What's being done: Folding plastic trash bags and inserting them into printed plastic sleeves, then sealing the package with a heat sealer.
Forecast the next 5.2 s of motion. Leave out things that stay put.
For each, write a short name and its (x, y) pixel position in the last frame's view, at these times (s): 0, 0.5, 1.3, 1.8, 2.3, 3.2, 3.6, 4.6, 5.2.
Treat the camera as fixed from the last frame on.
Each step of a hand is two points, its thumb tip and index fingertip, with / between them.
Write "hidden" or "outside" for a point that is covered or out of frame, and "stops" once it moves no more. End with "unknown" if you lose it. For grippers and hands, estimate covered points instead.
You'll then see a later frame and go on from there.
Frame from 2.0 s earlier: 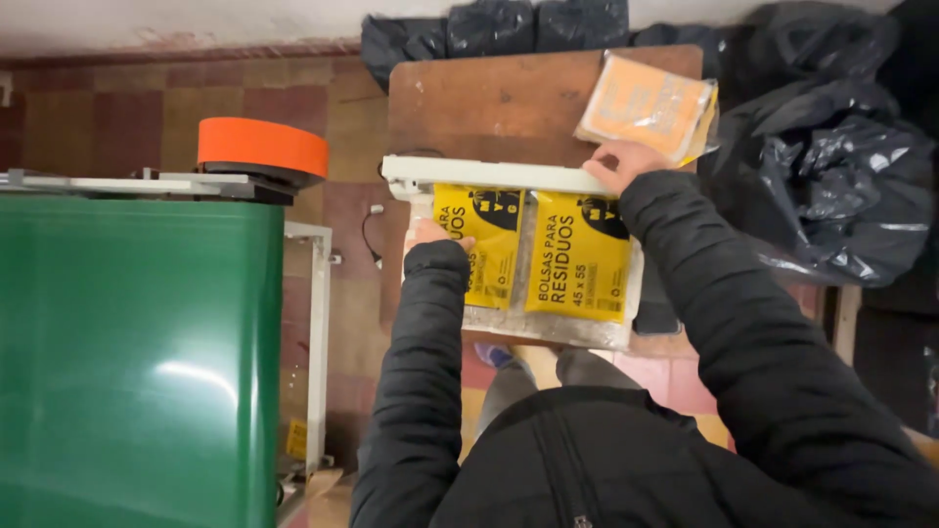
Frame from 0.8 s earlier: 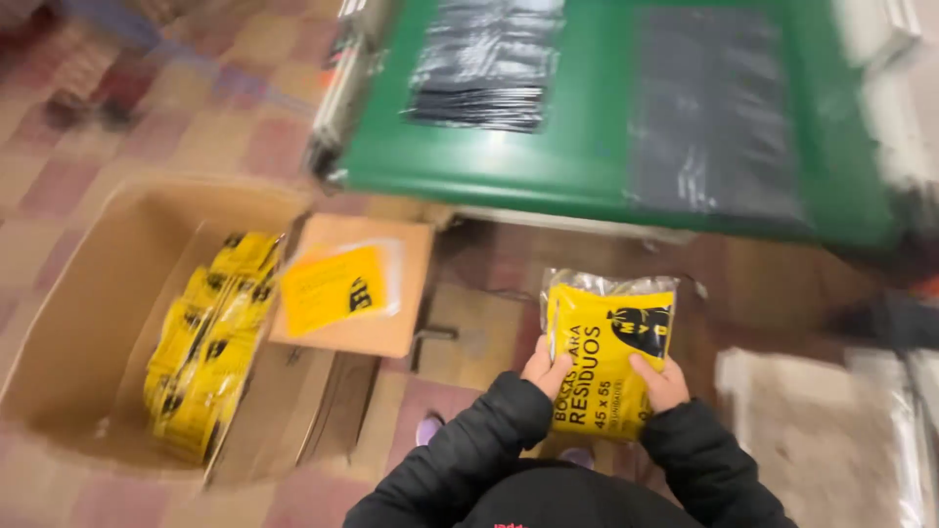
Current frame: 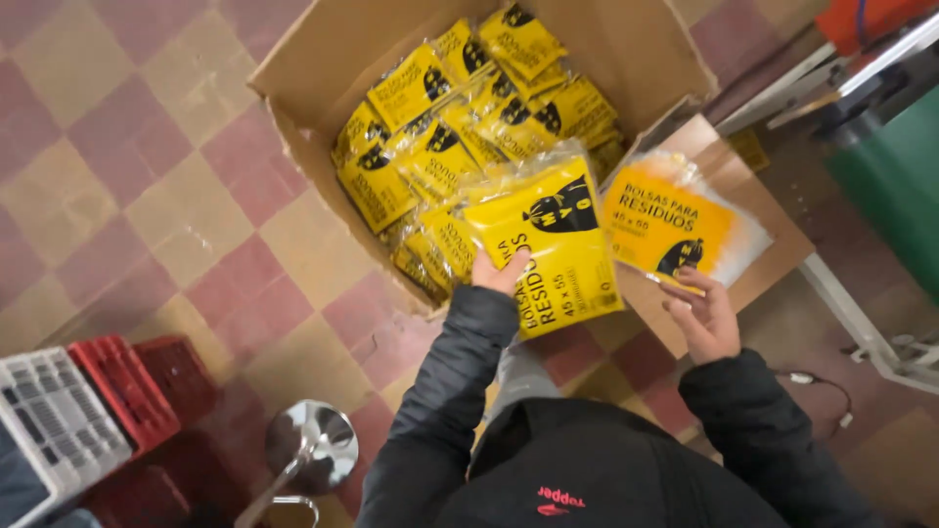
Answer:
yellow package of trash bags: (521, 173) (555, 160) hidden hidden hidden hidden hidden hidden hidden
yellow package of trash bags: (546, 246) (577, 233) hidden hidden hidden hidden hidden hidden hidden
stack of black trash bags: outside outside outside outside outside outside outside outside (929, 336)
left hand: (534, 254)/(517, 229) (557, 237)/(541, 209) (767, 199)/(781, 177) outside outside outside outside outside outside
right hand: (672, 305)/(684, 272) (622, 247)/(630, 208) (845, 386)/(859, 371) outside outside outside outside outside outside

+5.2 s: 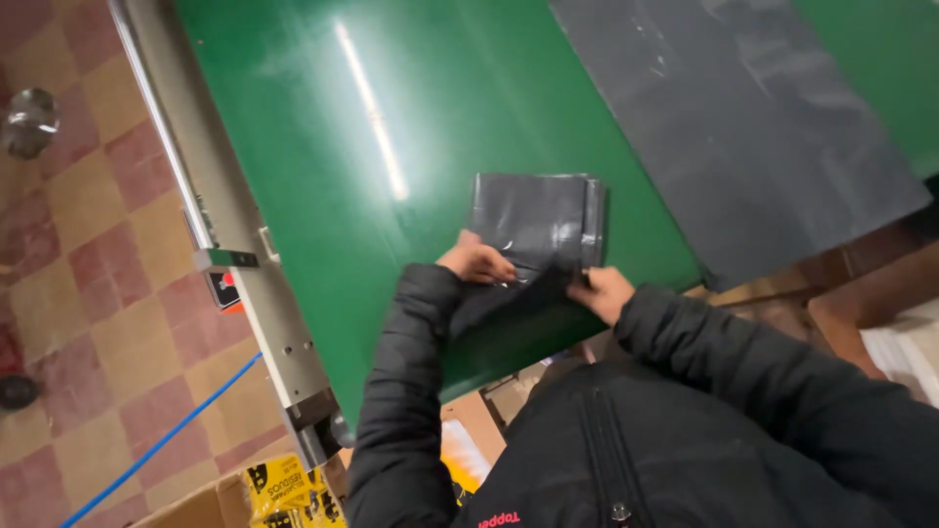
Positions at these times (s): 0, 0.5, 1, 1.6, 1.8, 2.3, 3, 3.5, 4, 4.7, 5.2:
stack of black trash bags: (531, 242) (528, 245) (476, 256) stops
stack of black trash bags: (741, 117) (741, 117) (722, 129) (659, 116) (649, 110) (696, 132) (734, 145) (721, 181) (733, 175) (610, 191) (634, 192)
yellow printed plastic sleeve: hidden hidden hidden hidden hidden hidden hidden hidden hidden outside (340, 490)
left hand: (510, 273)/(511, 270) (518, 251)/(486, 232) (721, 293)/(734, 258) (592, 167)/(582, 168) (578, 164)/(572, 168) (586, 161)/(574, 172) (692, 177)/(672, 132) (662, 265)/(655, 257) (671, 158)/(644, 159) (498, 340)/(497, 340) (396, 430)/(390, 445)
right hand: (569, 288)/(561, 279) (672, 329)/(655, 328) (762, 299)/(773, 279) (700, 37)/(750, 1) (674, 24)/outside (774, 30)/(773, 16) (680, 160)/(691, 109) (695, 281)/(680, 245) (780, 205)/(764, 197) (628, 172)/(646, 156) unknown

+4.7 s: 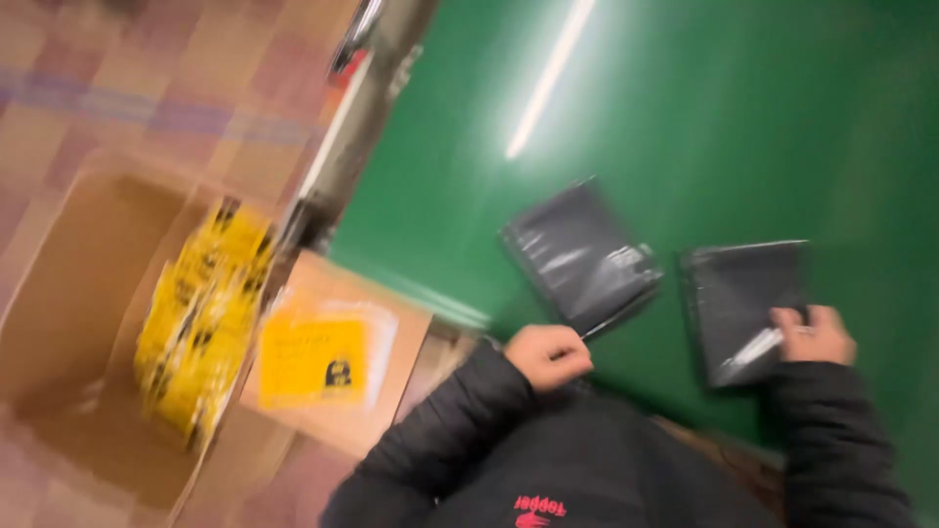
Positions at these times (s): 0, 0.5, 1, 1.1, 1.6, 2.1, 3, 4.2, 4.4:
stack of black trash bags: (581, 257) (581, 257) (581, 257) (581, 257) (581, 257) (581, 257) (581, 257) (607, 254) (627, 258)
stack of black trash bags: (745, 311) (765, 331) (786, 352) (790, 356) (798, 422) (712, 392) (713, 356) hidden hidden
yellow printed plastic sleeve: (315, 359) (314, 325) (335, 309) (348, 258) (844, 251) (847, 266) (756, 295) hidden hidden
yellow printed plastic sleeve: hidden hidden hidden (376, 339) (376, 339) (376, 339) (376, 339) (285, 316) (301, 316)
left hand: (580, 343)/(575, 342) (381, 319)/(366, 325) (362, 300)/(363, 300) (376, 274)/(382, 272) (780, 313)/(777, 307) (789, 340)/(793, 327) (656, 319)/(650, 316) (360, 311)/(344, 308) (359, 314)/(350, 315)

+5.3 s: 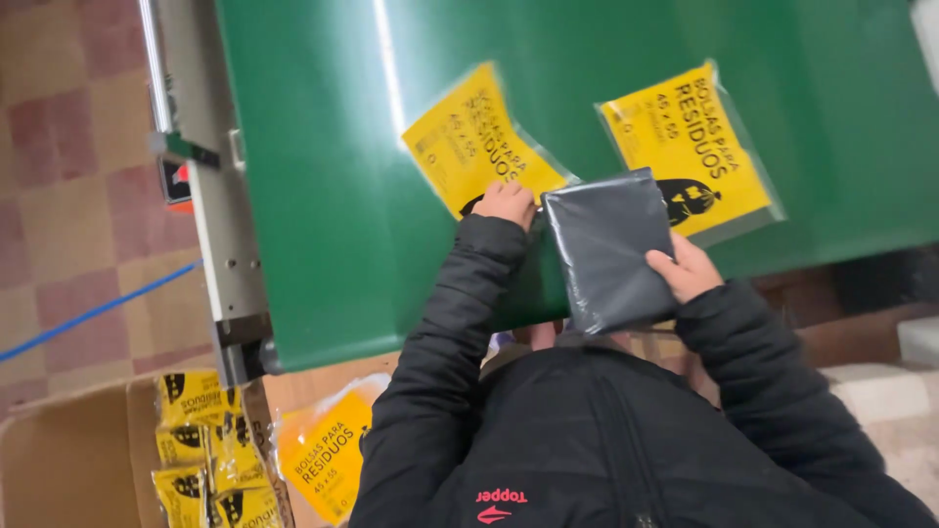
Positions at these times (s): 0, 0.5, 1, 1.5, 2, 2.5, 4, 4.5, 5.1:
stack of black trash bags: (612, 252) (543, 288) (526, 273) (571, 326) hidden hidden hidden hidden hidden
yellow printed plastic sleeve: (690, 154) (690, 154) (690, 154) (690, 154) (690, 154) (690, 154) hidden (801, 406) (799, 405)
yellow printed plastic sleeve: (477, 150) (492, 152) (486, 168) (564, 255) (705, 144) (697, 132) (824, 399) (765, 328) (763, 305)
left hand: (533, 205)/(525, 203) (551, 199)/(545, 194) (463, 252)/(451, 249) (521, 319)/(516, 315) (626, 202)/(626, 192) (737, 170)/(712, 107) (820, 359)/(832, 352) (833, 283)/(814, 274) (842, 261)/(820, 251)
right hand: (650, 255)/(644, 227) (570, 276)/(578, 249) (557, 206)/(560, 206) (632, 280)/(635, 292) (786, 152)/(787, 158) (752, 195)/(756, 203) (855, 441)/(866, 433) (833, 410)/(839, 411) (835, 424)/(835, 424)

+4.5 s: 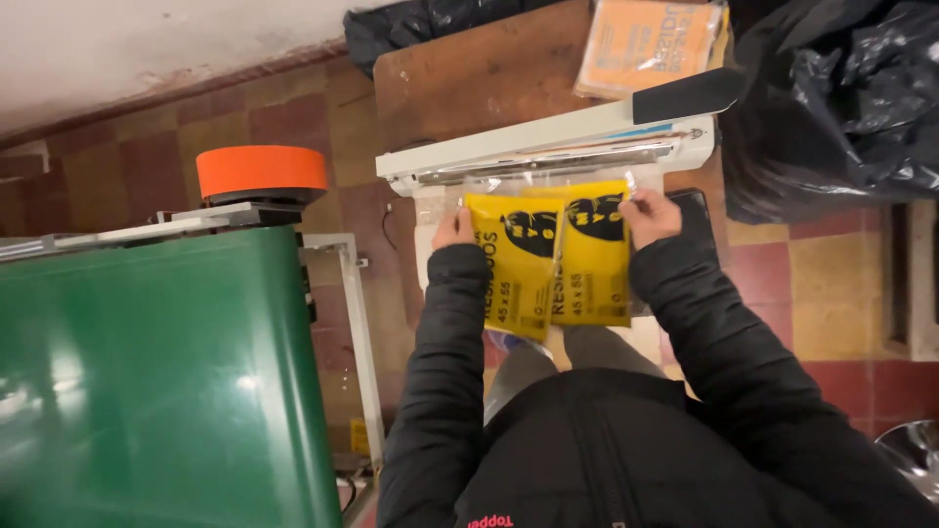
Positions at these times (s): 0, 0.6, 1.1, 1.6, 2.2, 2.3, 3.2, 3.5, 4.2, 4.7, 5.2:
white heat sealer with hinged arm: (558, 132) (558, 132) (558, 132) (573, 160) (534, 178) (536, 179) (539, 174) (544, 176) (550, 170) (546, 172) (546, 157)
yellow printed plastic sleeve: (512, 261) (494, 253) (500, 256) (486, 234) (475, 246) (477, 243) (489, 240) (494, 243) (496, 238) (494, 239) (492, 228)
left hand: (467, 209)/(466, 213) (448, 199)/(443, 209) (450, 199)/(441, 207) (577, 257)/(550, 214) (583, 264)/(576, 221) (557, 242)/(552, 218) (528, 242)/(485, 207) (533, 250)/(483, 216) (532, 249)/(475, 221) (525, 256)/(470, 226) (523, 244)/(467, 214)
right hand: (621, 205)/(626, 198) (645, 199)/(651, 194) (655, 203)/(665, 196) (626, 177)/(641, 169) (594, 169)/(622, 159) (595, 171)/(623, 162) (604, 168)/(632, 156) (607, 169)/(634, 155) (612, 162)/(640, 152) (607, 167)/(634, 159) (611, 155)/(635, 146)

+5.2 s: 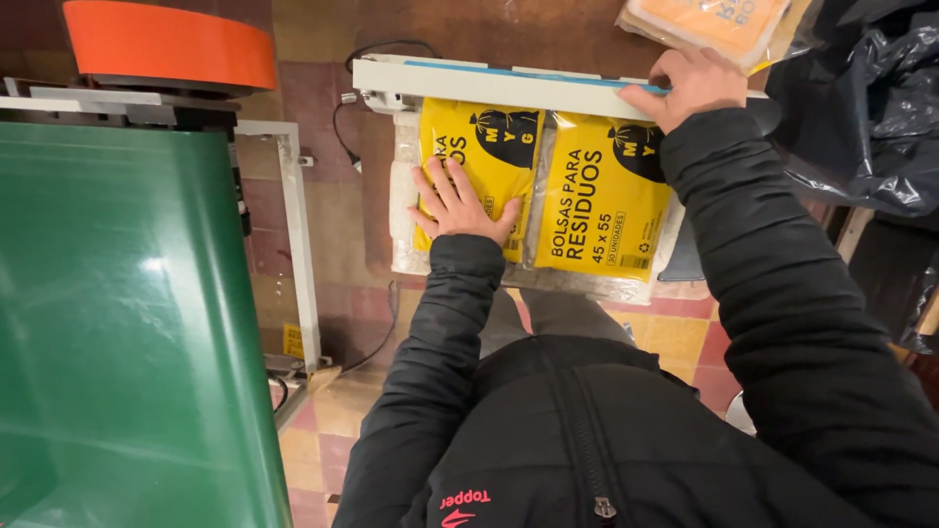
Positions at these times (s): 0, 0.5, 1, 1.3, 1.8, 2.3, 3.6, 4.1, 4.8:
white heat sealer with hinged arm: (555, 91) (550, 89) (625, 71) (625, 71) (625, 71) hidden hidden hidden hidden
yellow printed plastic sleeve: (603, 198) (603, 198) (603, 198) (676, 179) (788, 396) outside hidden hidden hidden
yellow printed plastic sleeve: (477, 179) (470, 176) (503, 188) (542, 179) (620, 368) outside hidden hidden hidden
left hand: (514, 201)/(448, 160) (507, 203)/(441, 162) (504, 184)/(437, 152) (513, 145)/(478, 149) (564, 369)/(557, 366) outside outside outside outside
right hand: (630, 95)/(661, 85) (621, 88)/(651, 79) (734, 114)/(728, 133) (691, 148)/(718, 122) (805, 315)/(775, 288) outside outside outside outside

